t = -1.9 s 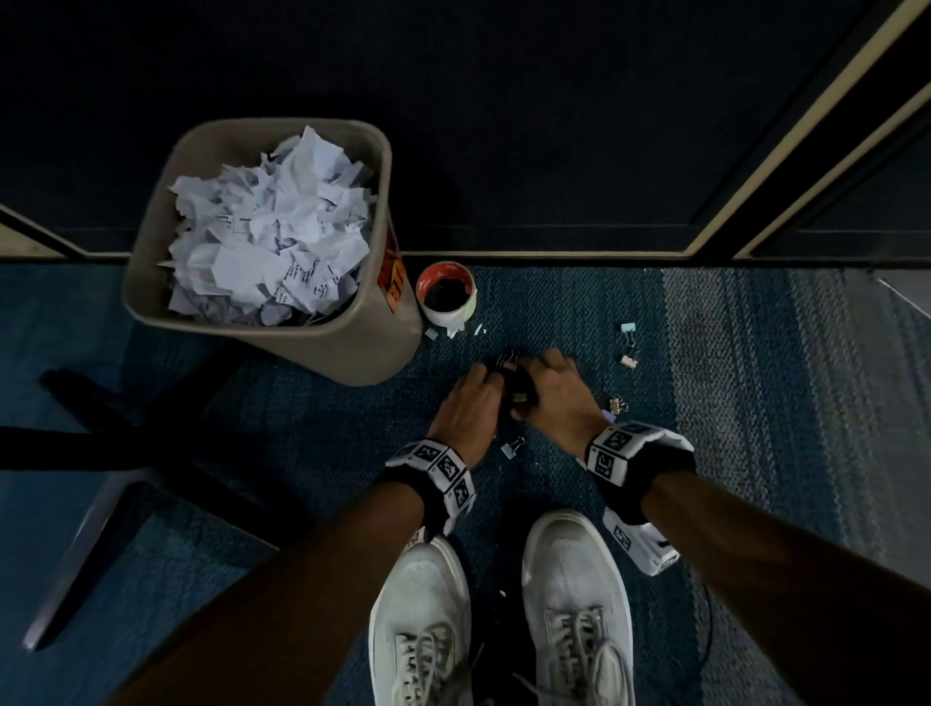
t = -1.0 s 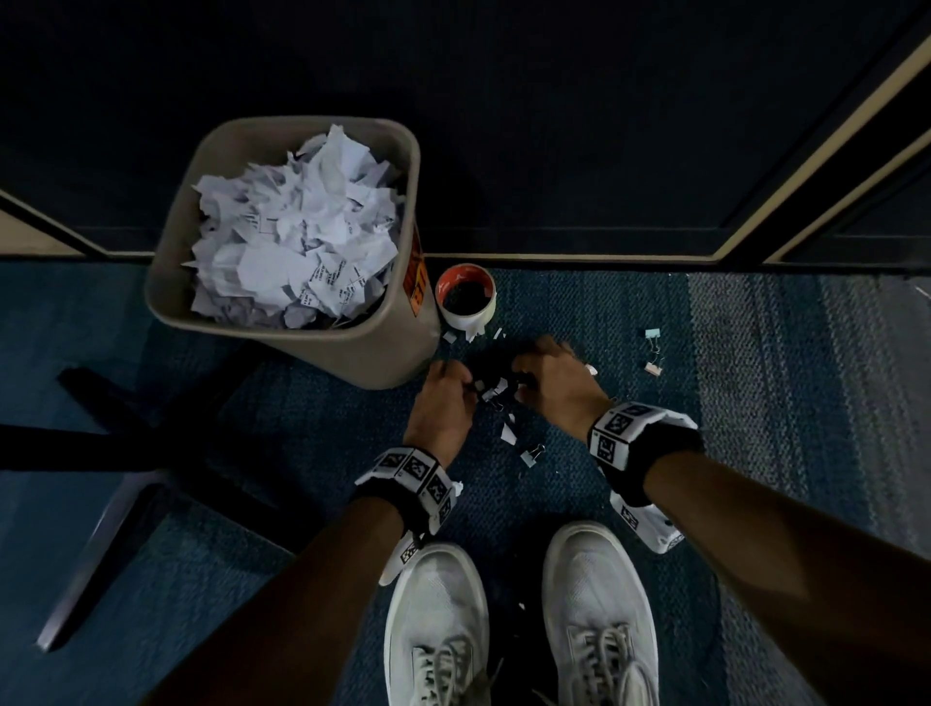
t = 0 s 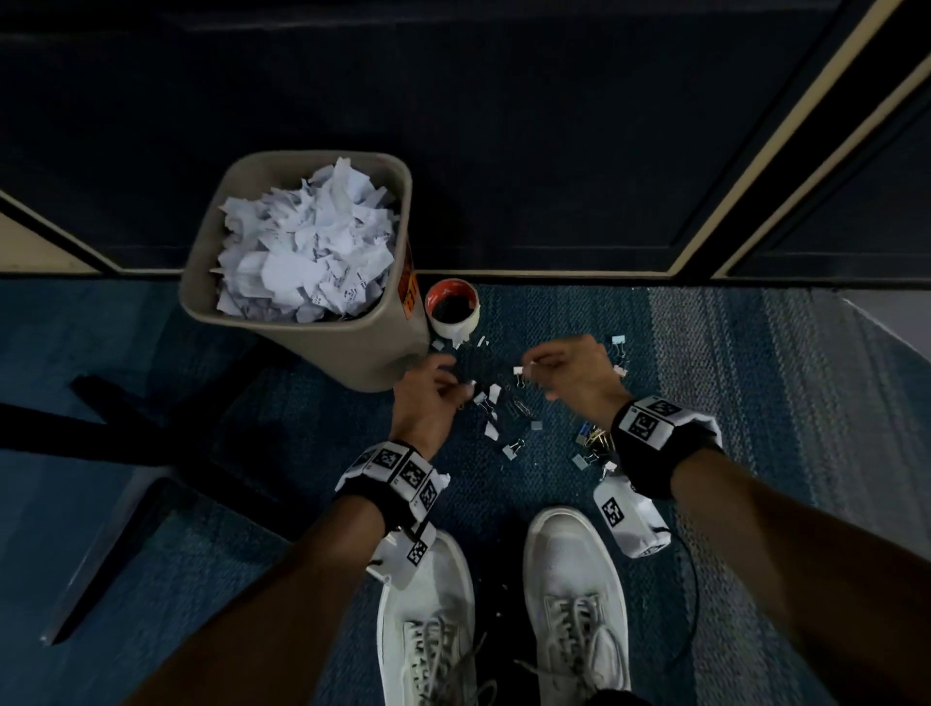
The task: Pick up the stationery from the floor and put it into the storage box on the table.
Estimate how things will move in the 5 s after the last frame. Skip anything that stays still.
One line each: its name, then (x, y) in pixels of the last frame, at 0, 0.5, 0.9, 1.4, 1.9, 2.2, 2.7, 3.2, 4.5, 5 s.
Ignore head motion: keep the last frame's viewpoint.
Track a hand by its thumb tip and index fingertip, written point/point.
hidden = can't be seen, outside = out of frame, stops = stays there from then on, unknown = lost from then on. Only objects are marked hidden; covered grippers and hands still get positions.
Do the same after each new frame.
bunch of small metal clips: (532, 362) outside hidden hidden hidden hidden hidden hidden hidden hidden
bunch of blue and black binder clips: (512, 450) (512, 450) (512, 450) (512, 450) (512, 450) (512, 450) (512, 450) (501, 430) (457, 381) (481, 391)
left hand: (471, 386)/(460, 364) (349, 13)/(359, 2) unknown
right hand: (526, 367)/(523, 362) outside unknown

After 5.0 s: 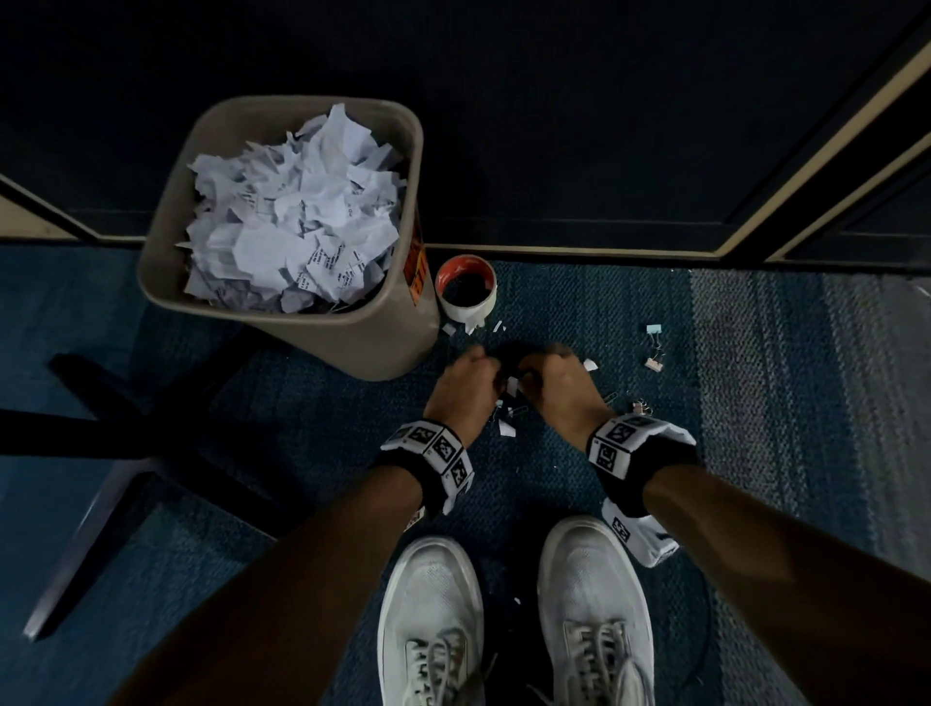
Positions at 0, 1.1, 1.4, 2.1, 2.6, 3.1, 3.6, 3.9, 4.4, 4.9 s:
bunch of blue and black binder clips: (496, 381) (474, 371) (499, 332) hidden hidden hidden hidden hidden hidden hidden
bunch of assorted binder clips: (626, 445) (626, 445) (626, 445) (626, 445) (626, 445) (626, 445) (626, 445) (632, 430) (588, 425) (588, 415)
bunch of purple and pink binder clips: hidden hidden hidden hidden hidden (639, 453) (639, 453) (646, 466) (640, 418) (645, 434)
left hand: (496, 380)/(495, 373) (487, 373)/(486, 372) (528, 334)/(535, 320) unknown
right hand: (529, 383)/(522, 379) (558, 375)/(554, 389) (576, 323)/(578, 332) unknown

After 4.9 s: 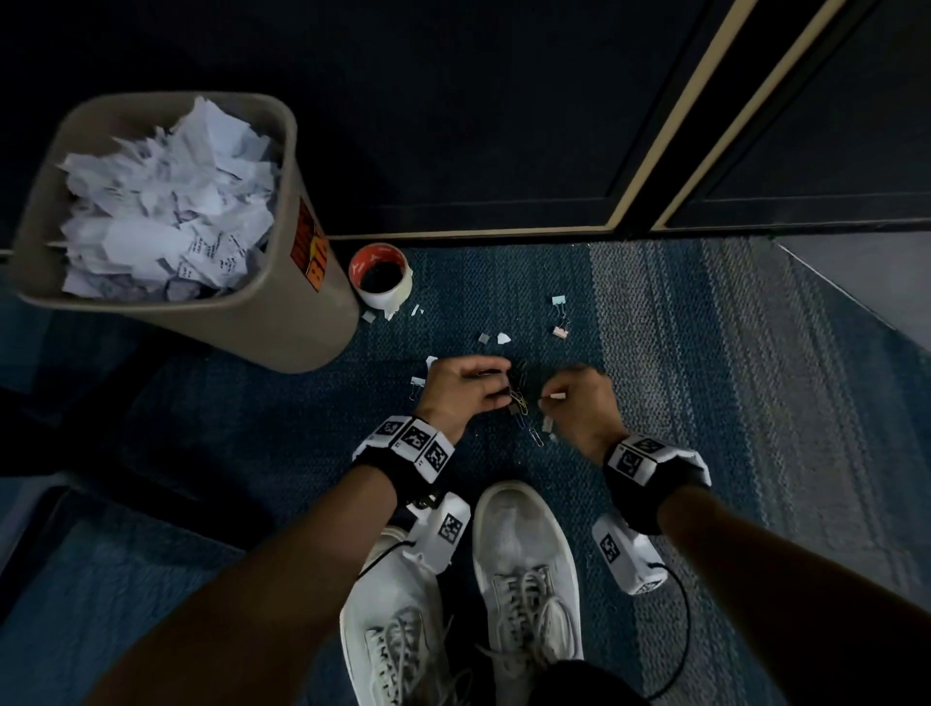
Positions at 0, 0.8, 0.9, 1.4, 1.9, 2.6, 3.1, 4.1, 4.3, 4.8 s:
bunch of gray and black binder clips: hidden hidden hidden hidden hidden hidden hidden hidden (413, 385) (436, 389)

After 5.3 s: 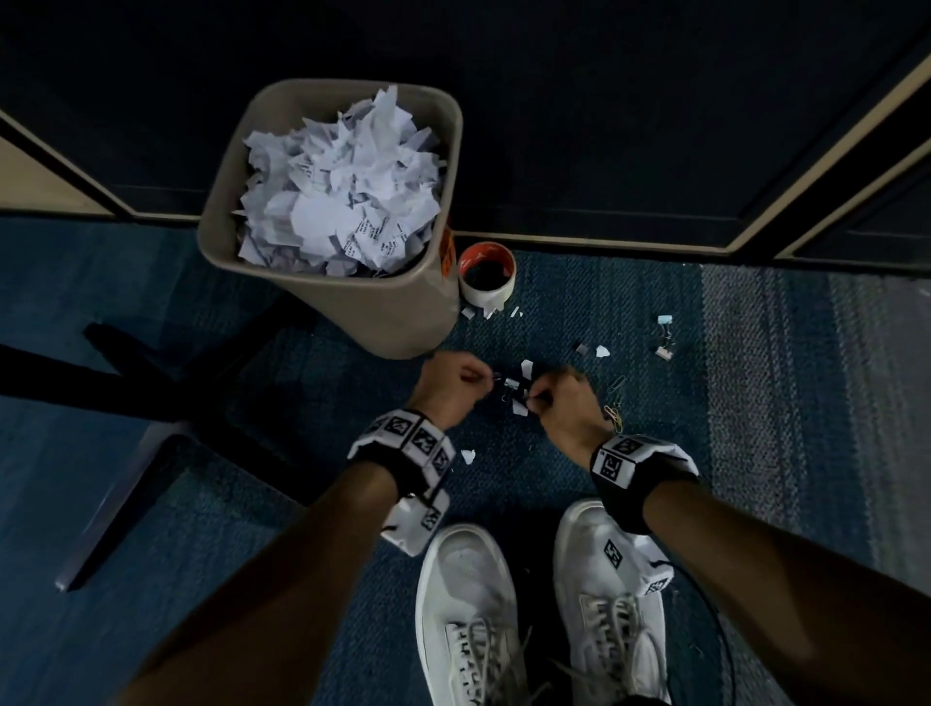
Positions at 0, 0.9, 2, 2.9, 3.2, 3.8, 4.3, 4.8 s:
bunch of colored paper clips: (617, 428) (617, 428) (618, 409) (600, 380) (697, 264) hidden hidden hidden
bunch of gray and black binder clips: (532, 393) (590, 348) (645, 438) (678, 405) (656, 356) hidden hidden hidden
left hand: (491, 385)/(491, 380) (519, 384)/(518, 378) (612, 429)/(621, 411) (606, 367)/(610, 369) (716, 246)/(713, 250) unknown
right hand: (543, 405)/(534, 405) (595, 348)/(599, 330) (639, 449)/(650, 431) (674, 404)/(683, 400) (830, 272)/(821, 276) unknown

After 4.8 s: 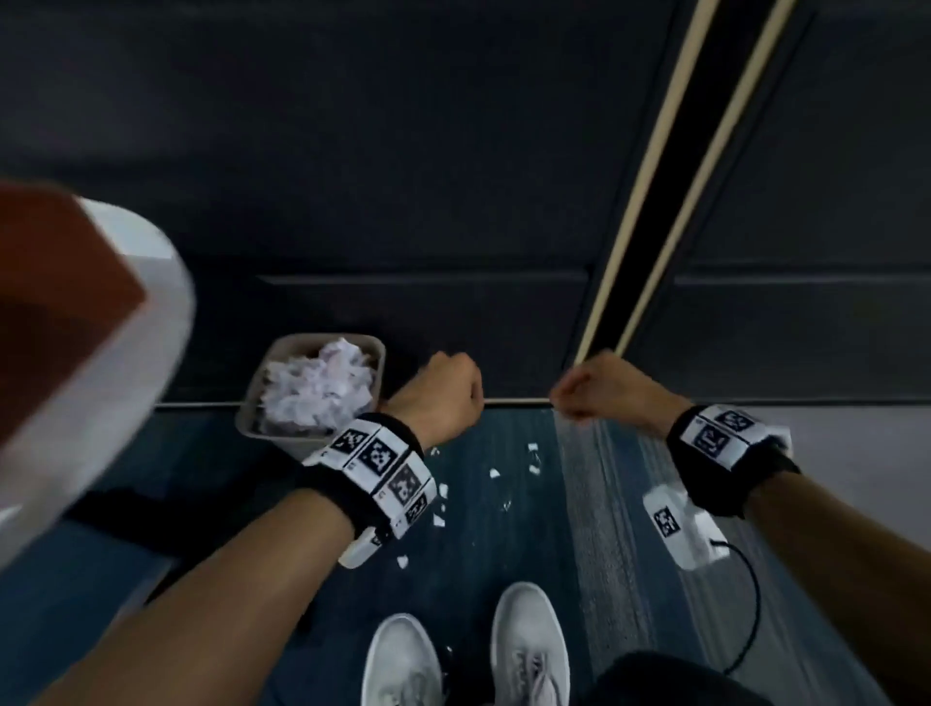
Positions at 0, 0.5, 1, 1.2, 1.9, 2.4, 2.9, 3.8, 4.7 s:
mint and pink binder clip pair: (534, 459) (534, 459) (534, 472) (533, 485) (506, 525) (478, 480) (430, 405) hidden hidden
left hand: (472, 407)/(480, 418) (488, 491)/(486, 486) (503, 510)/(508, 505) (497, 507)/(504, 497) (432, 534)/(441, 532) (424, 530)/(431, 525) (373, 406)/(383, 387) outside (418, 444)/(416, 430)
right hand: (572, 417)/(572, 424) (532, 464)/(542, 448) (530, 476)/(533, 471) (539, 489)/(533, 487) (506, 530)/(502, 525) (500, 519)/(505, 526) (422, 387)/(420, 390) outside (505, 485)/(500, 473)

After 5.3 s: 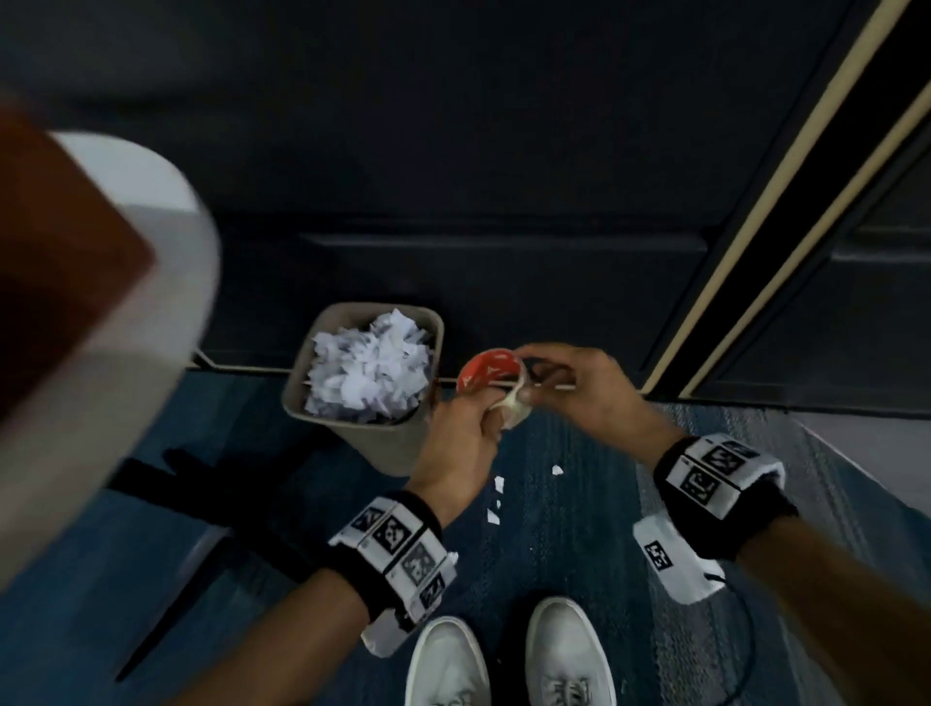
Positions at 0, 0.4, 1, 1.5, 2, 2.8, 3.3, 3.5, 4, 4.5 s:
masking tape roll with red core: (493, 386) (62, 168) outside outside stops
left hand: (497, 406)/(514, 391) outside outside (432, 564)/(432, 548) outside/(487, 702) (483, 699)/(481, 675) (493, 680)/(492, 658) (497, 675)/(500, 665) (477, 627)/(479, 635) (418, 462)/(420, 450)
right hand: (519, 393)/(514, 347) (367, 162)/(361, 140) outside (513, 594)/(534, 598) (521, 676)/(510, 684) (500, 676)/(500, 686) (529, 680)/(510, 668) (534, 673)/(520, 661) (531, 665)/(518, 654) (468, 482)/(475, 494)

